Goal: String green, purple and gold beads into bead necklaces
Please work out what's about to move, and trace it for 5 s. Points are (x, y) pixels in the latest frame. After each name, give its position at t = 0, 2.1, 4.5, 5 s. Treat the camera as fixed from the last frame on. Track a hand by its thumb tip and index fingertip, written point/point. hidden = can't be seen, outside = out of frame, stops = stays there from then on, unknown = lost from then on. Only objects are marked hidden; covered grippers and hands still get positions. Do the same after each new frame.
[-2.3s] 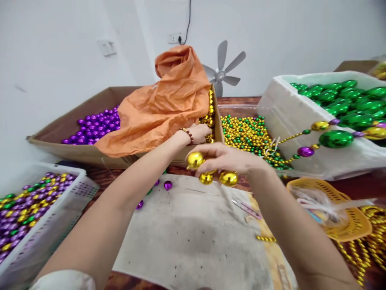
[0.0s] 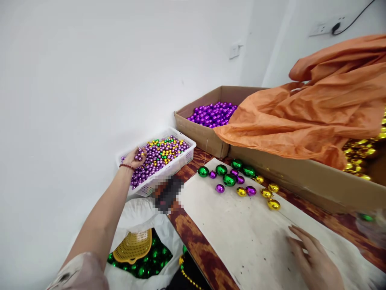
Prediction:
handful of small purple beads: (140, 155) hidden (252, 197) (252, 197)
right hand: (291, 240)/(288, 229) (296, 238)/(285, 226) outside outside/(377, 233)

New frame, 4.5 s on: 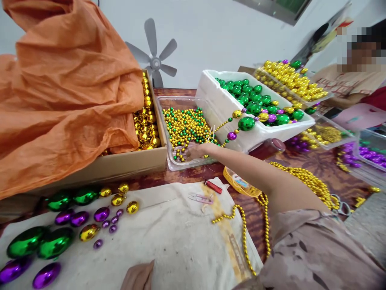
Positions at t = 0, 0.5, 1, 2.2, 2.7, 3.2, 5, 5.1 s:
handful of small green and gold beads: hidden hidden (187, 149) (132, 222) stops
right hand: (185, 162)/(187, 162) (183, 164)/(182, 166) (180, 145)/(184, 155) (154, 213)/(151, 214) (179, 185)/(175, 185) (199, 150)/(197, 149) unknown

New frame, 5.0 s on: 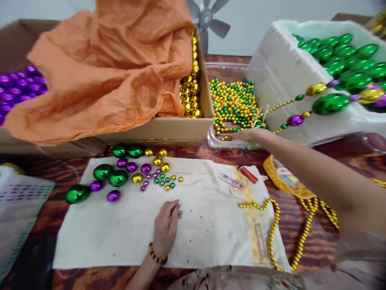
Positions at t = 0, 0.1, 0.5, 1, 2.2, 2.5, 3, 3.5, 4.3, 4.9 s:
small gold bead: hidden hidden hidden (185, 174) (145, 193) stops
thin white thread: (63, 164) (63, 164) (63, 164) (63, 164) (63, 164) (63, 164) (173, 196) (201, 201) (195, 198) (202, 208)
left hand: (177, 209)/(181, 203) (177, 208)/(180, 203) (176, 209)/(181, 204) (175, 209)/(181, 205) (148, 207)/(152, 198) (150, 204)/(154, 196) (146, 224)/(150, 214) (185, 214)/(189, 208) (195, 212)/(195, 214) (196, 179)/(198, 177)

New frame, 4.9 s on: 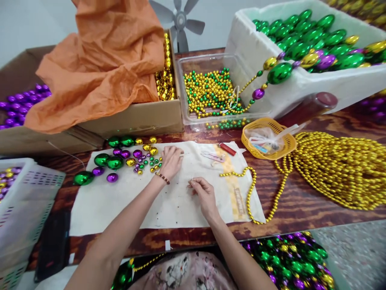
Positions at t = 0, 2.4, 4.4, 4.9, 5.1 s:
thin white thread: (189, 183) (62, 165) stops
left hand: (180, 158)/(183, 156) (116, 235)/(119, 226) (119, 239)/(111, 230) (111, 243)/(106, 233) (112, 242)/(107, 232)

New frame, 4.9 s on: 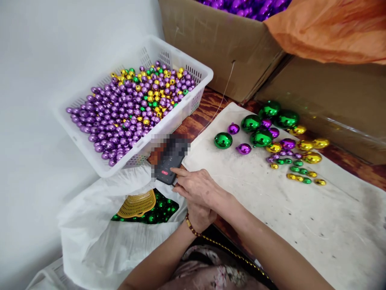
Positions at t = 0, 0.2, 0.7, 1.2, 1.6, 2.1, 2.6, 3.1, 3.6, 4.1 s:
long thin beading needle: (344, 191) (344, 191) (344, 191) (344, 191) (344, 191) (344, 191) (344, 191) (344, 191) (374, 191) outside
thin white thread: (224, 97) (224, 97) (224, 97) (224, 97) (261, 207) (321, 233) (298, 208) (305, 210) (314, 231) (311, 234)
left hand: (214, 203)/(215, 191) (214, 202)/(214, 190) (213, 194)/(220, 192) (214, 194)/(219, 192) (258, 202)/(260, 195) (336, 236)/(329, 228) (335, 228)/(335, 231) (352, 244)/(355, 247) (350, 188)/(349, 190) outside

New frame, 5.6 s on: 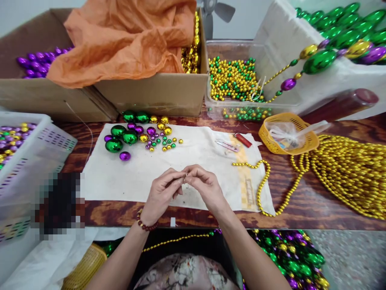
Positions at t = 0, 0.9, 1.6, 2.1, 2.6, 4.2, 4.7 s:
long thin beading needle: (184, 174) (184, 174) (171, 181) (112, 189) (123, 228) hidden (235, 133)
thin white thread: (186, 173) (187, 173) (210, 190) (122, 190) (112, 206) (75, 144) (69, 135)
left hand: (183, 180)/(188, 175) (181, 181)/(192, 179) (167, 187)/(177, 174) (115, 200)/(120, 183) (121, 233)/(136, 223) (119, 208)/(124, 212) (94, 187)/(94, 192)

